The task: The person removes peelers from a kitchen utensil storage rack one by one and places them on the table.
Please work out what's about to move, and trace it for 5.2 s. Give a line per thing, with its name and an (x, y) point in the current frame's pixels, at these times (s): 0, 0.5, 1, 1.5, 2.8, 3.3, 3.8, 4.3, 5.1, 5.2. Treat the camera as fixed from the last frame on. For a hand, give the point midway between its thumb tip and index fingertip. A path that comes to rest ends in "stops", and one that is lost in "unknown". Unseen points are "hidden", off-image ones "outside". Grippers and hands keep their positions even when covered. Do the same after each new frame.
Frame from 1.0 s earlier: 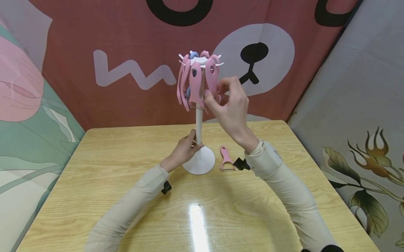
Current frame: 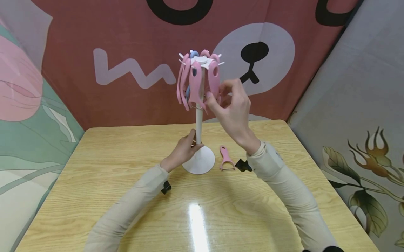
pink Y-shaped peeler: (214, 82) (218, 82) (221, 82) (223, 82) (226, 86) (230, 86) (229, 89) (230, 93) (230, 98) (230, 99)
right hand: (216, 91) (219, 91) (222, 90) (226, 91) (228, 93) (231, 93) (230, 96) (231, 99) (231, 103) (231, 104)

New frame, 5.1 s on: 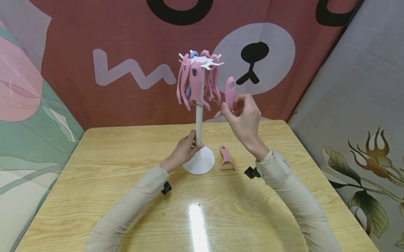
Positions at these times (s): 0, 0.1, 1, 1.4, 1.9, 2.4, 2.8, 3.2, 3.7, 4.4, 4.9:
pink Y-shaped peeler: (230, 98) (230, 99) (232, 102) (232, 104) (231, 107) (231, 112) (230, 115) (231, 116) (233, 120) (235, 125) (236, 128)
right hand: (231, 104) (231, 104) (232, 107) (233, 108) (232, 111) (232, 116) (232, 118) (233, 120) (235, 124) (237, 129) (239, 132)

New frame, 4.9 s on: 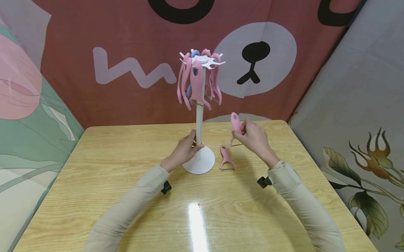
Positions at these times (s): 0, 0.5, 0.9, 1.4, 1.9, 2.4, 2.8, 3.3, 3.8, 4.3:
pink Y-shaped peeler: (237, 127) (239, 133) (241, 136) (241, 138) (242, 143) (242, 147) (243, 149) (241, 153) stops
right hand: (239, 132) (242, 136) (244, 139) (244, 142) (246, 146) (247, 152) (247, 154) (244, 157) (243, 159) (244, 161)

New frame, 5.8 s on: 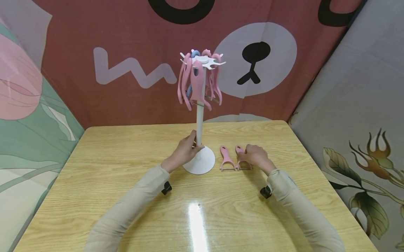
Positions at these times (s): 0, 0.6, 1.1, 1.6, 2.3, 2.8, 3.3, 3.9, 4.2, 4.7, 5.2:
right hand: (245, 158) (244, 154) (240, 152) (237, 150) (235, 150) (234, 147) (233, 141) (232, 136) (231, 133) (231, 128) (230, 125)

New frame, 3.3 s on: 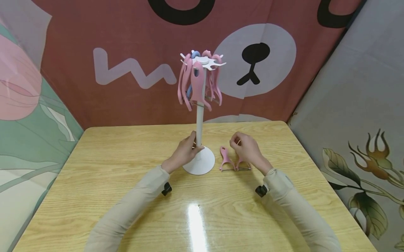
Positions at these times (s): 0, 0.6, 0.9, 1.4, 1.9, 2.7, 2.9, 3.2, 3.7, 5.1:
right hand: (233, 142) (232, 136) (231, 133) (231, 128) (229, 126) (229, 118) (230, 115) (231, 108) (231, 100) (220, 82)

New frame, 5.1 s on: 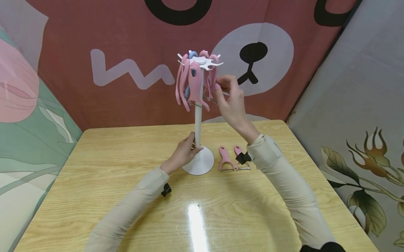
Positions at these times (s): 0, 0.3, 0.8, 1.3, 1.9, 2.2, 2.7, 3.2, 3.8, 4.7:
pink Y-shaped peeler: (214, 79) (214, 79) (213, 79) (214, 79) (216, 77) (218, 77) (219, 76) (220, 77) (223, 80) (226, 85)
right hand: (218, 82) (218, 82) (218, 83) (219, 82) (221, 81) (221, 80) (223, 80) (224, 80) (226, 83) (228, 83)

